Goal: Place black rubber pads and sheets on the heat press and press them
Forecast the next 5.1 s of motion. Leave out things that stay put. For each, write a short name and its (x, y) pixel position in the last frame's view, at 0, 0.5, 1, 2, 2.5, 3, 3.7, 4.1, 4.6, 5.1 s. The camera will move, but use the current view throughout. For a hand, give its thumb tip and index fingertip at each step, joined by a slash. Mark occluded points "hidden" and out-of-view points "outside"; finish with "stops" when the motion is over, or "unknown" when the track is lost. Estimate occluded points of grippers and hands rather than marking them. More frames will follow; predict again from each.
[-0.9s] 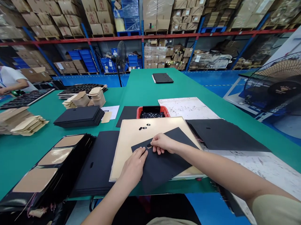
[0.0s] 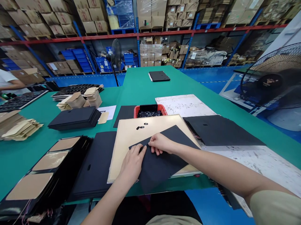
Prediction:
black sheet with oval slot: (163, 157) (163, 157) (163, 157) (161, 146) (161, 146) (161, 146) (163, 147) (174, 140) (215, 131) (215, 131)
left hand: (137, 156)/(146, 147) (136, 156)/(146, 144) (137, 155)/(147, 145) (145, 174)/(143, 140) (144, 174)/(143, 140) (144, 173)/(143, 140) (148, 172)/(149, 139) (163, 163)/(159, 137) (162, 162)/(160, 141) (148, 164)/(148, 145)
right hand: (149, 145)/(151, 148) (156, 139)/(156, 142) (156, 141)/(152, 143) (160, 193)/(154, 167) (172, 164)/(167, 149) (158, 192)/(152, 166) (203, 145)/(201, 141) (211, 136)/(215, 133) (264, 137)/(264, 137) (259, 133)/(263, 132)

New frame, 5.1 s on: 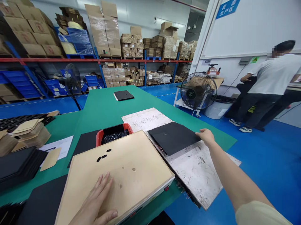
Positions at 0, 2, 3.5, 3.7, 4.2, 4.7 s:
black sheet with oval slot: (42, 203) outside hidden (102, 203) (121, 183) (116, 190)
left hand: (112, 207)/(112, 178) outside outside outside unknown

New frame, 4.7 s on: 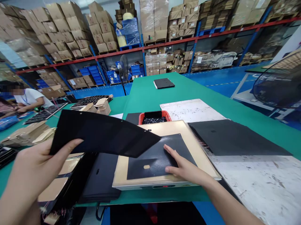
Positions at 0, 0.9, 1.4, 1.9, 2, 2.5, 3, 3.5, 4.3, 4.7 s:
black three-window panel: (103, 134) (160, 152) (160, 154) (162, 154) (161, 153) (162, 154) (162, 154) (161, 154) stops
left hand: (78, 142)/(69, 151) (141, 158)/(139, 156) (141, 158)/(139, 155) (141, 159)/(138, 156) (141, 158)/(138, 156) (141, 158)/(137, 158) (142, 157)/(137, 158) (133, 160)/(129, 157) (132, 164)/(132, 160) (130, 159)/(126, 153)
right hand: (166, 168)/(165, 146) (187, 152)/(190, 157) (185, 153)/(189, 158) (185, 154)/(193, 158) (186, 154)/(194, 158) (190, 152)/(196, 158) (192, 155)/(194, 157) (192, 155)/(195, 158) (191, 155)/(196, 160) (191, 154)/(196, 156)

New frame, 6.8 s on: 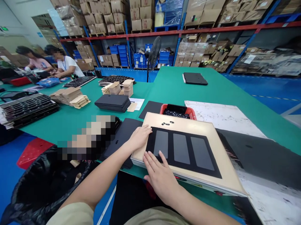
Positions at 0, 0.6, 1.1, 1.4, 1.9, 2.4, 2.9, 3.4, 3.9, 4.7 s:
left hand: (146, 134)/(153, 133) (151, 136)/(152, 133) (153, 139)/(151, 132) unknown
right hand: (144, 176)/(140, 160) (199, 141)/(201, 133) (204, 184)/(210, 164) (219, 165)/(212, 160) (199, 140)/(200, 137) (199, 139)/(200, 134) (200, 139)/(200, 135) (200, 140)/(201, 133) (206, 174)/(209, 156) (203, 145)/(201, 137)

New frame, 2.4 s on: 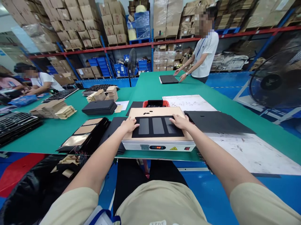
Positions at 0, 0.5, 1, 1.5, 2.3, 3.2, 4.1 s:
left hand: (140, 124)/(138, 124) (138, 124)/(137, 124) (137, 125)/(137, 123) (136, 125)/(136, 122) (132, 121)/(132, 123) (137, 136)/(138, 132) (135, 112)/(134, 106)
right hand: (170, 118)/(172, 116) (170, 118)/(172, 117) (171, 119)/(171, 115) (175, 138)/(177, 127) (173, 122)/(173, 118) (172, 133)/(171, 128) unknown

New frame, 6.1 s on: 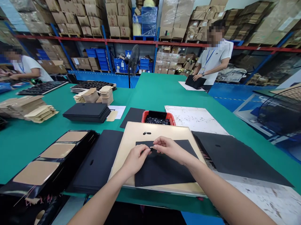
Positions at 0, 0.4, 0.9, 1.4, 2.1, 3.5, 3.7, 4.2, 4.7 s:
black sheet with oval slot: (167, 165) (166, 166) (166, 169) (166, 169) (166, 168) (166, 164) (164, 155) (162, 153) (162, 157)
left hand: (149, 149)/(151, 155) (142, 155)/(150, 150) (140, 164)/(149, 155) (139, 163)/(149, 155) (139, 161)/(149, 153) (141, 157)/(149, 148) (146, 157)/(146, 143) (146, 177)/(146, 143) (146, 179)/(149, 149)
right hand: (153, 147)/(154, 146) (159, 144)/(161, 147) (152, 150)/(155, 154) (153, 151)/(156, 156) (153, 151)/(156, 156) (161, 154)/(153, 148) (157, 151)/(152, 144) (187, 177)/(185, 160) (189, 173)/(191, 158)

